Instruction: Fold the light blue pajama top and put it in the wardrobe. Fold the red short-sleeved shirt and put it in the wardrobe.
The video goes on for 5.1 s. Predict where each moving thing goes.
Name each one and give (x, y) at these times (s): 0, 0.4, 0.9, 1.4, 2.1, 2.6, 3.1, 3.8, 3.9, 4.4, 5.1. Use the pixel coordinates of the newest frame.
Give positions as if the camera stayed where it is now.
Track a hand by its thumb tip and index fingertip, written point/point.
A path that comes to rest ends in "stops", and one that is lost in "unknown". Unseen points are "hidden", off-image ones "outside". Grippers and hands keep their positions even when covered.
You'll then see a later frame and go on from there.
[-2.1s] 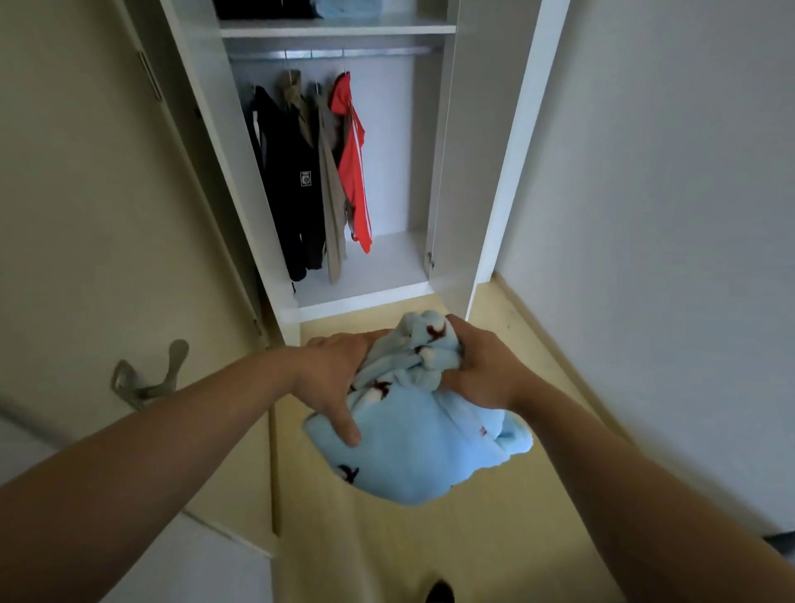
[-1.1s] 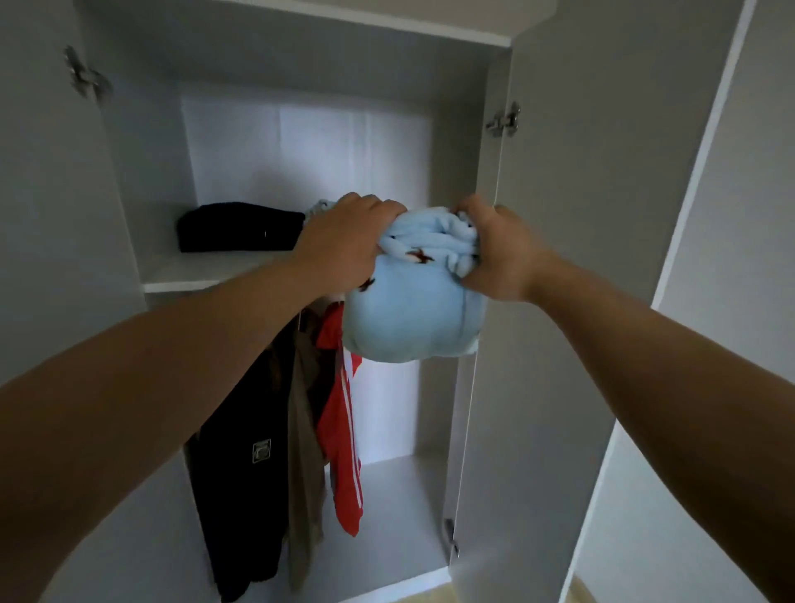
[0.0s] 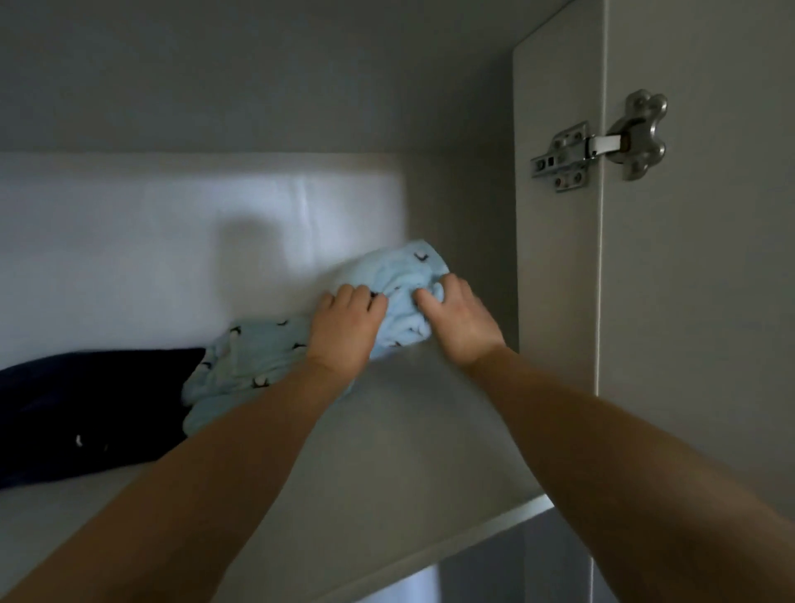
light blue pajama top: (395, 292) (409, 349) (407, 359) (400, 349) (386, 328) (386, 328) (369, 334) hidden hidden hidden hidden
left hand: (360, 334)/(371, 306) (405, 336)/(400, 328) (403, 321)/(398, 303) (403, 344)/(387, 313) (393, 380)/(377, 321) (390, 372)/(367, 310) (330, 374)/(323, 353) unknown
right hand: (430, 324)/(420, 297) (427, 311)/(433, 300) (418, 322)/(431, 313) (409, 333)/(421, 326) (394, 354)/(401, 340) (401, 343)/(416, 316) (394, 348)/(400, 354) unknown

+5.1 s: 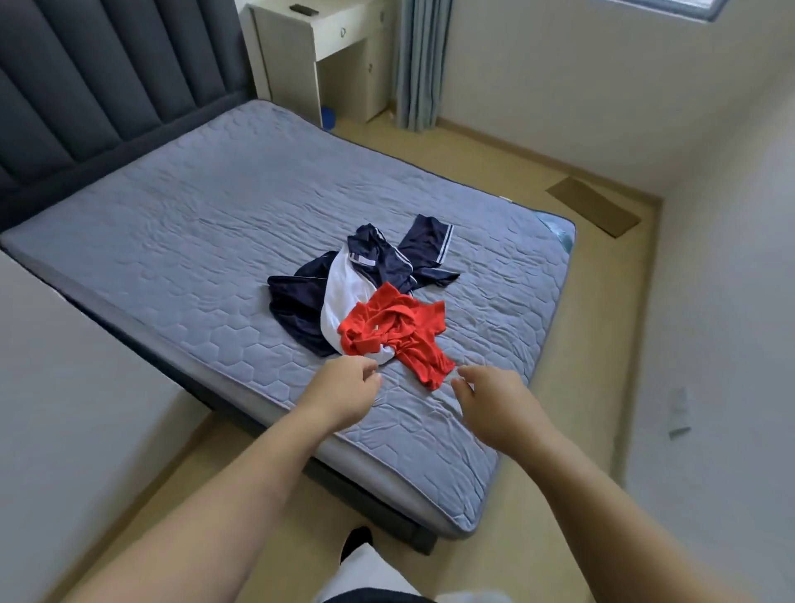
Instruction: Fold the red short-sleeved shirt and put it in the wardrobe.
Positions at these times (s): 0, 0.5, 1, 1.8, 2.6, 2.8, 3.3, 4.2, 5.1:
red short-sleeved polo shirt: (397, 327) (397, 327) (393, 329) (441, 307) (462, 293) (458, 274) (464, 235) (466, 227) (524, 277)
left hand: (378, 376)/(378, 374) (433, 339)/(432, 344) (447, 366)/(444, 370) (475, 299)/(476, 285) (498, 196)/(494, 194) (529, 170)/(509, 167) (529, 159)/(512, 177) (446, 188)/(445, 185) (492, 185)/(492, 184)
right hand: (457, 375)/(459, 384) (484, 322)/(479, 328) (483, 343)/(474, 346) (496, 317)/(483, 289) (544, 201)/(532, 207) (560, 165)/(539, 172) (580, 58)/(575, 86) (604, 103)/(590, 104) (602, 150)/(605, 151)

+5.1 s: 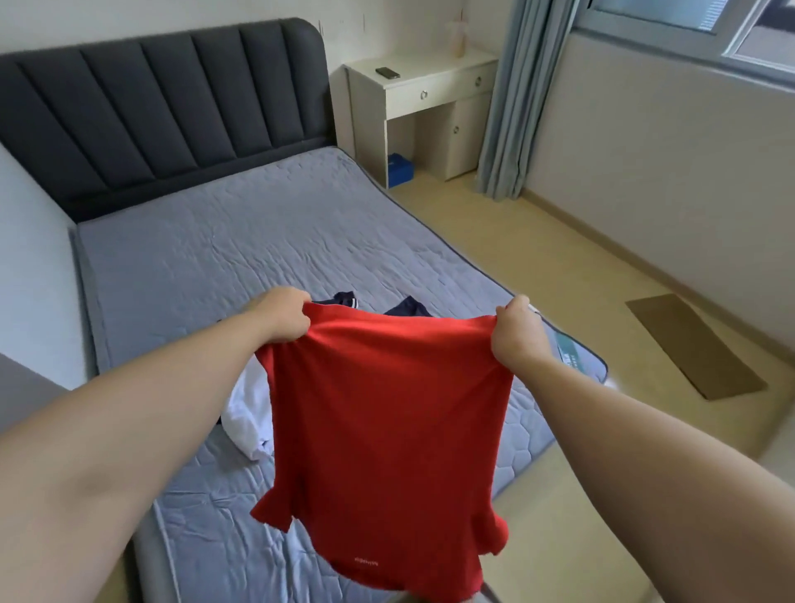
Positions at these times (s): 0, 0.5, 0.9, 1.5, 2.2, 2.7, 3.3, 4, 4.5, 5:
red short-sleeved polo shirt: (388, 441) (457, 274) (418, 333) (387, 435) (370, 465) (378, 438) (392, 418) (388, 430) (387, 434) (374, 440)
left hand: (295, 324)/(298, 322) (347, 234)/(350, 237) (338, 341)/(349, 336) (287, 498)/(299, 490) (268, 549)/(270, 535) (404, 444)/(412, 437) (444, 414)/(439, 415) (461, 456)/(448, 452) (441, 447)/(445, 452) (434, 446)/(430, 453)
right hand: (505, 314)/(509, 318) (555, 239)/(559, 245) (496, 405)/(485, 401) (406, 551)/(402, 556) (370, 568)/(367, 560) (454, 429)/(459, 418) (474, 428)/(475, 422) (459, 428)/(458, 428) (440, 411)/(448, 418) (440, 411)/(429, 408)

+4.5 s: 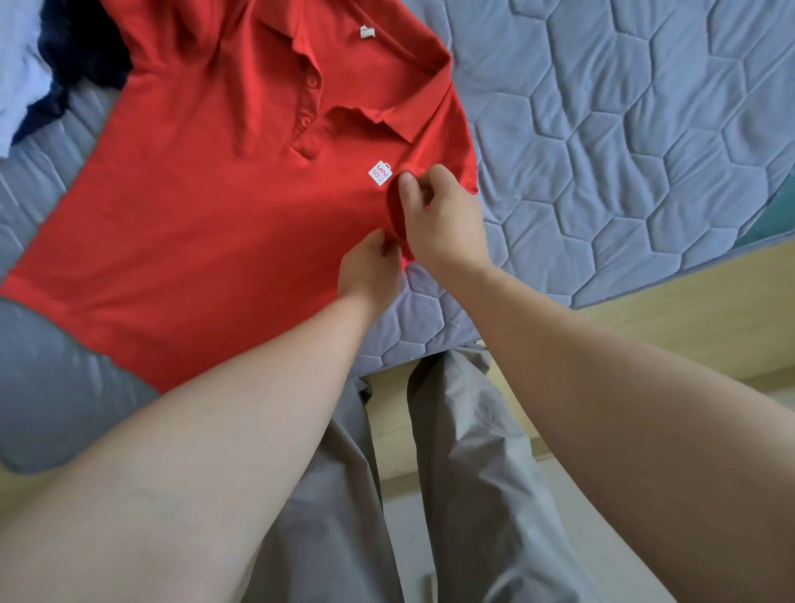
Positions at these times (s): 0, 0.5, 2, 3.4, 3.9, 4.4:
red short-sleeved polo shirt: (255, 199) (242, 192) (255, 210) (228, 204) (260, 211) (253, 197)
left hand: (395, 247)/(398, 261) (384, 235)/(376, 241) outside/(127, 8) (179, 107)/(171, 90) (178, 94)/(180, 98) (163, 89)/(125, 96)
right hand: (411, 178)/(424, 204) (419, 168)/(398, 148) outside (150, 3)/(184, 22) outside (258, 15)/outside

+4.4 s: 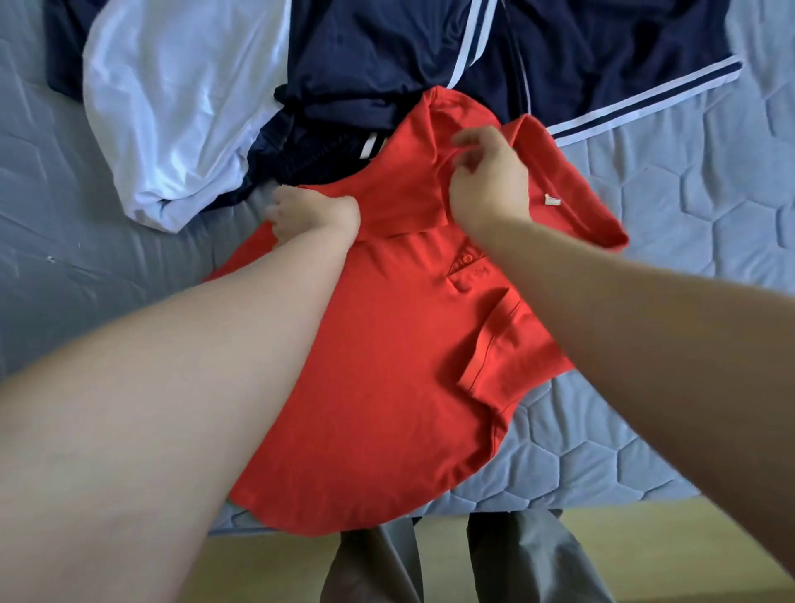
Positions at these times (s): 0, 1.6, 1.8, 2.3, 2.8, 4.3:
red short-sleeved polo shirt: (397, 317) (305, 372) (307, 373) (291, 374) (294, 381) (309, 379)
left hand: (341, 204)/(301, 201) (167, 276)/(170, 274) (175, 317)/(152, 325) (308, 447)/(248, 416) (231, 477)/(237, 465) (185, 284)/(180, 297)
right hand: (471, 178)/(449, 148) (294, 513)/(260, 477) (303, 522)/(283, 481) (312, 525)/(329, 503) (337, 542)/(354, 556) (343, 487)/(341, 488)

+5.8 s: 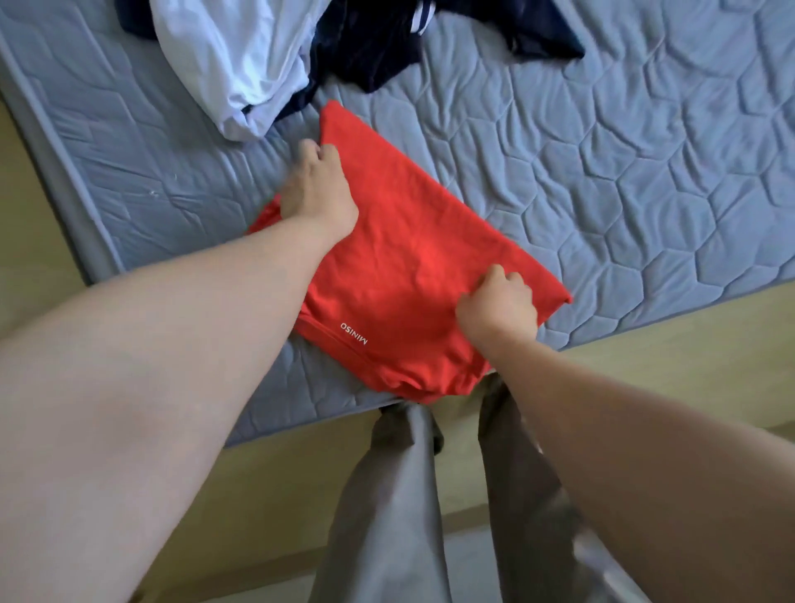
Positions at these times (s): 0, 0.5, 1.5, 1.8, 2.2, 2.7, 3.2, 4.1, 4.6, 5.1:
red short-sleeved polo shirt: (407, 259) (426, 269) (491, 188) (496, 171) (459, 214) (441, 223) (436, 226) (432, 220) (469, 232) (517, 244)
left hand: (334, 197)/(331, 161) (366, 150)/(365, 149) (414, 33)/(412, 8) (428, 6)/(416, 3) (335, 154)/(343, 133) (397, 178)/(383, 140) (422, 200)/(414, 155) (481, 235)/(480, 189) (498, 228)/(484, 188) (518, 234)/(512, 213)
right hand: (474, 297)/(486, 286) (542, 271)/(543, 282) (622, 178)/(627, 172) (632, 167)/(626, 160) (533, 314)/(514, 301) (478, 278)/(489, 270) (475, 262)/(495, 223) (545, 280)/(536, 276) (581, 257)/(595, 272) (579, 221)/(597, 221)

